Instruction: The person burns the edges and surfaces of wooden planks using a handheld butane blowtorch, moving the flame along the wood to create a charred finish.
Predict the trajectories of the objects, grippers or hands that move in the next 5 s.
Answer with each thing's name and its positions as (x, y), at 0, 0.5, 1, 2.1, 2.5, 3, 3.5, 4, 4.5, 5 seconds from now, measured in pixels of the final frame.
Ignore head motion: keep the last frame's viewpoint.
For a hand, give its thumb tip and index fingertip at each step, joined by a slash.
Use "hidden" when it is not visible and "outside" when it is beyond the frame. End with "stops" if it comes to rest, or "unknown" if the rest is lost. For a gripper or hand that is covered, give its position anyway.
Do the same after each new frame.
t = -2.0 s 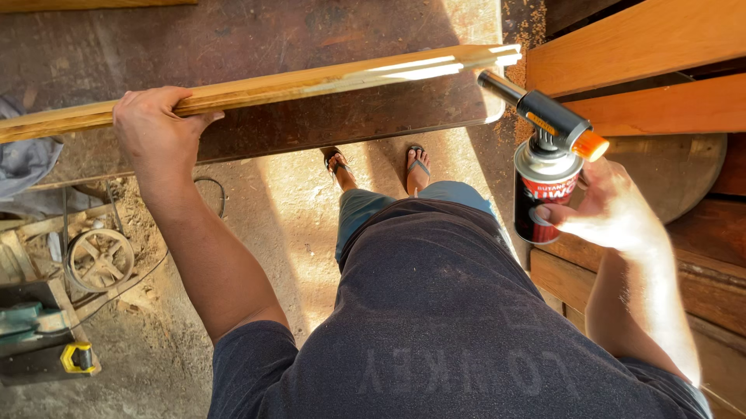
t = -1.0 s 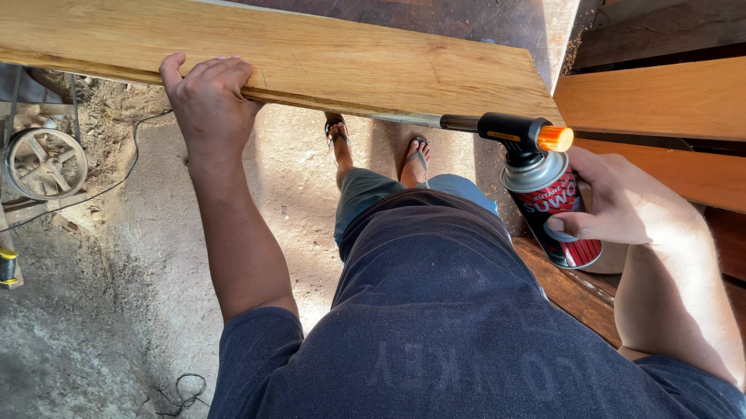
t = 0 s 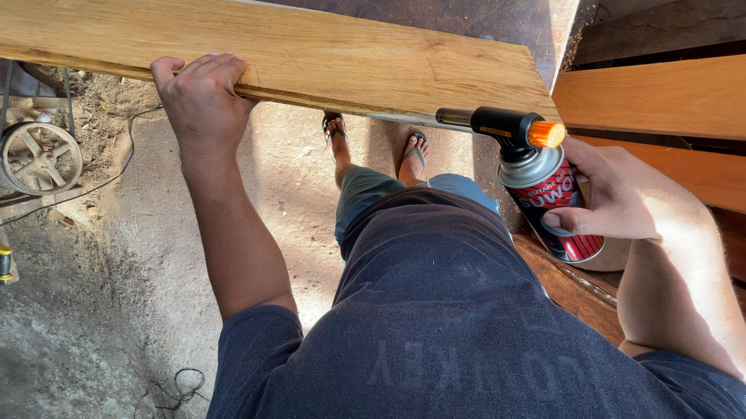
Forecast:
butane blowtorch with red canister: (545, 192) (553, 207) (565, 234) (396, 214) (426, 214) (475, 214) (506, 221) (511, 223) (512, 219) (524, 223)
wide light wooden plank: (280, 58) (276, 59) (266, 74) (256, 76) (288, 91) stops
left hand: (249, 79)/(242, 71) (253, 77)/(244, 76) (242, 96)/(242, 92) (256, 116)/(252, 79) (303, 183)/(276, 149) (335, 253)/(325, 237) (339, 248)/(328, 234) (347, 245)/(337, 230) stops
right hand: (544, 219)/(528, 144) (555, 232)/(544, 171) (572, 265)/(556, 202) (389, 243)/(407, 203) (423, 244)/(436, 199) (475, 243)/(481, 199) (504, 246)/(510, 207) (508, 249)/(513, 205) (509, 243)/(514, 201) (520, 248)/(529, 203)

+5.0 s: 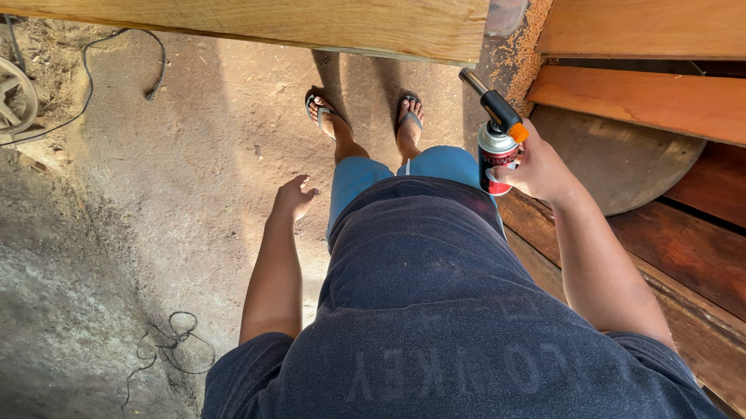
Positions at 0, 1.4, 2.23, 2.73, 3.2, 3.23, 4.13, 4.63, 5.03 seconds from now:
butane blowtorch with red canister: (498, 148) (487, 117) (471, 105) (720, 93) (610, 117) (604, 119) (452, 152) (445, 154) (439, 153)
left hand: (317, 191)/(307, 177) (345, 196)/(336, 184) (353, 202)/(343, 191) (444, 179)/(437, 157) (497, 194)/(498, 170) (491, 194)/(490, 169) (386, 234)/(376, 223) (380, 230)/(369, 219) (375, 227)/(365, 217)
right hand: (492, 177)/(503, 125) (485, 149)/(488, 86) (474, 135)/(466, 75) (675, 141)/(683, 123) unknown

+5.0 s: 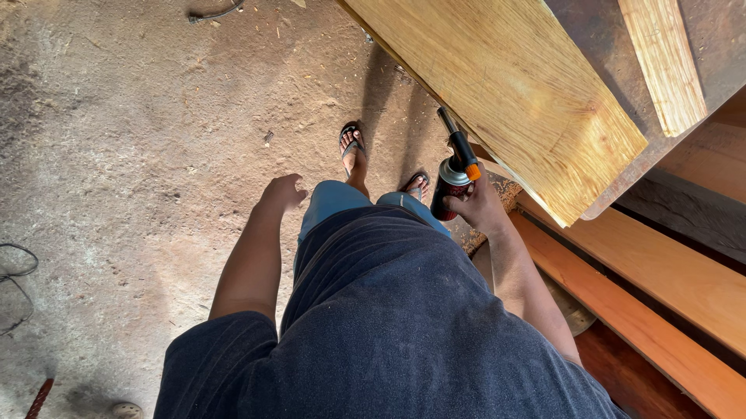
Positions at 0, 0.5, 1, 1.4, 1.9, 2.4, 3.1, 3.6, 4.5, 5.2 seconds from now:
butane blowtorch with red canister: (452, 179) (450, 169) (450, 165) (441, 156) (427, 134) (417, 126) (435, 102) (428, 93) (411, 71) (415, 88)
left hand: (306, 192)/(297, 177) (304, 188)/(294, 171) (303, 184)/(294, 168) (300, 184)/(290, 168) (295, 182)/(286, 165) (269, 145)/(259, 128) (294, 127)/(280, 104) (292, 127)/(283, 116) (276, 117)/(269, 110) (271, 140)/(260, 122)
right hand: (444, 200)/(465, 156) (442, 190)/(460, 149) (440, 185)/(461, 143) (433, 179)/(454, 143) (419, 159)/(438, 121) (409, 148)/(429, 111) (417, 123)/(436, 90) unknown

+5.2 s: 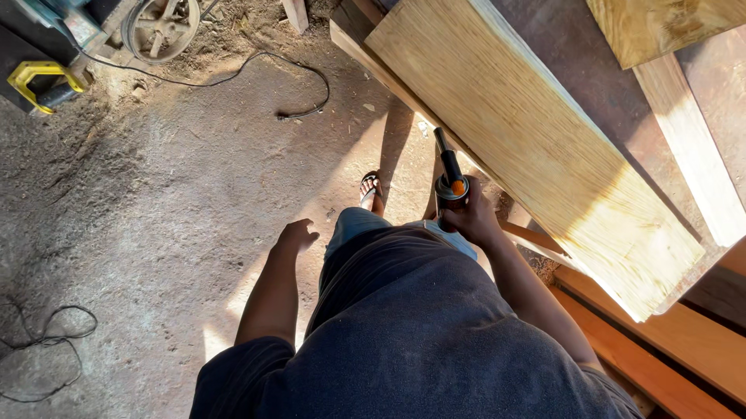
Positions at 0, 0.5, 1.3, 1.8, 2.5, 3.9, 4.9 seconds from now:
butane blowtorch with red canister: (451, 192) (444, 190) (422, 183) (409, 191) (393, 180) (385, 194) (380, 204)
left hand: (322, 235)/(313, 220) (316, 234)/(307, 220) (312, 237)/(302, 222) (261, 198)/(253, 183) (260, 191)/(255, 174) (245, 180)/(241, 163) (241, 170)/(240, 153)
right hand: (444, 211)/(460, 181) (437, 208)/(452, 178) (415, 204)/(431, 173) (399, 208)/(420, 181) (382, 199)/(406, 171) (372, 213)/(398, 190) (364, 221)/(393, 199)

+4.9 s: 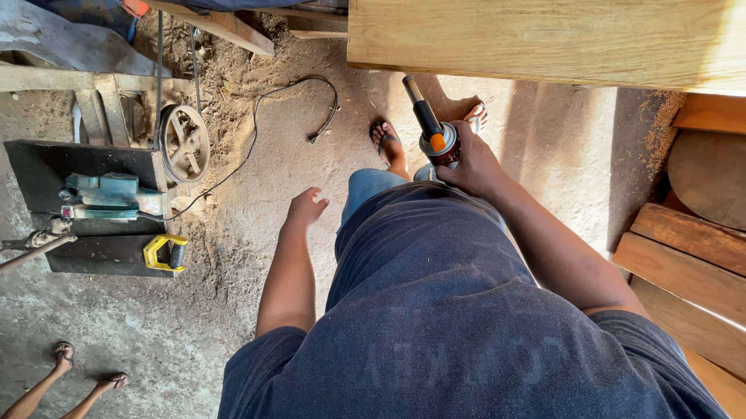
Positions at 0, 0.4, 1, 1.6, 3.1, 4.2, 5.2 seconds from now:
butane blowtorch with red canister: (439, 142) (441, 145) (444, 147) (446, 149) (454, 152) (458, 156) (471, 163)
left hand: (328, 200)/(318, 188) (325, 198)/(316, 186) (321, 197)/(312, 184) (324, 176)/(317, 158) (341, 111)/(347, 68) (335, 109)/(339, 61) (326, 102)/(313, 49)
right hand: (437, 169)/(449, 127) (437, 172)/(450, 130) (439, 175)/(454, 133) (440, 176)/(458, 136) (445, 180)/(466, 142) (450, 183)/(473, 147) (462, 191)/(484, 155)

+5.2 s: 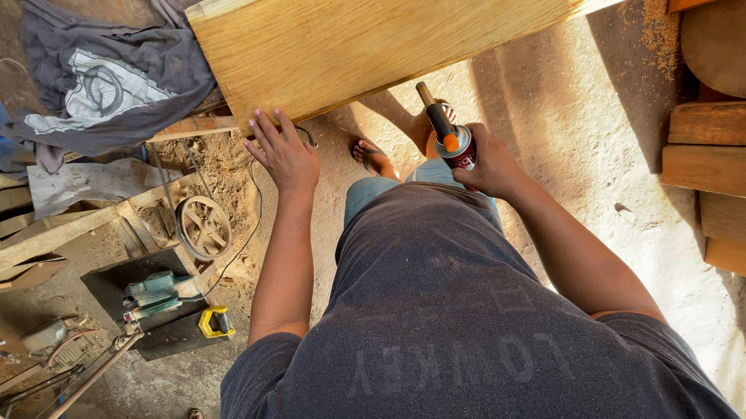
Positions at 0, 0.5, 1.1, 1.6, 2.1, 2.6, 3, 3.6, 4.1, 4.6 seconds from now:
butane blowtorch with red canister: (455, 143) (464, 142) (481, 139) (514, 133) (520, 131) (523, 132) (517, 134) (535, 130) (544, 127) (535, 128)
left hand: (306, 145)/(274, 109) (301, 137)/(267, 110) (305, 129)/(262, 90) (288, 127)/(250, 86) (288, 126)/(245, 84) (288, 127)/(248, 85) (285, 125)/(245, 84) (278, 123)/(239, 82) (280, 123)/(240, 83) (284, 124)/(245, 82)
right hand: (456, 174)/(466, 130) (463, 172)/(475, 129) (477, 168)/(494, 126) (504, 163)/(526, 121) (515, 162)/(533, 119) (518, 161)/(535, 118) (512, 163)/(531, 122) (525, 157)/(549, 116) (528, 156)/(557, 116) (526, 157)/(550, 117)

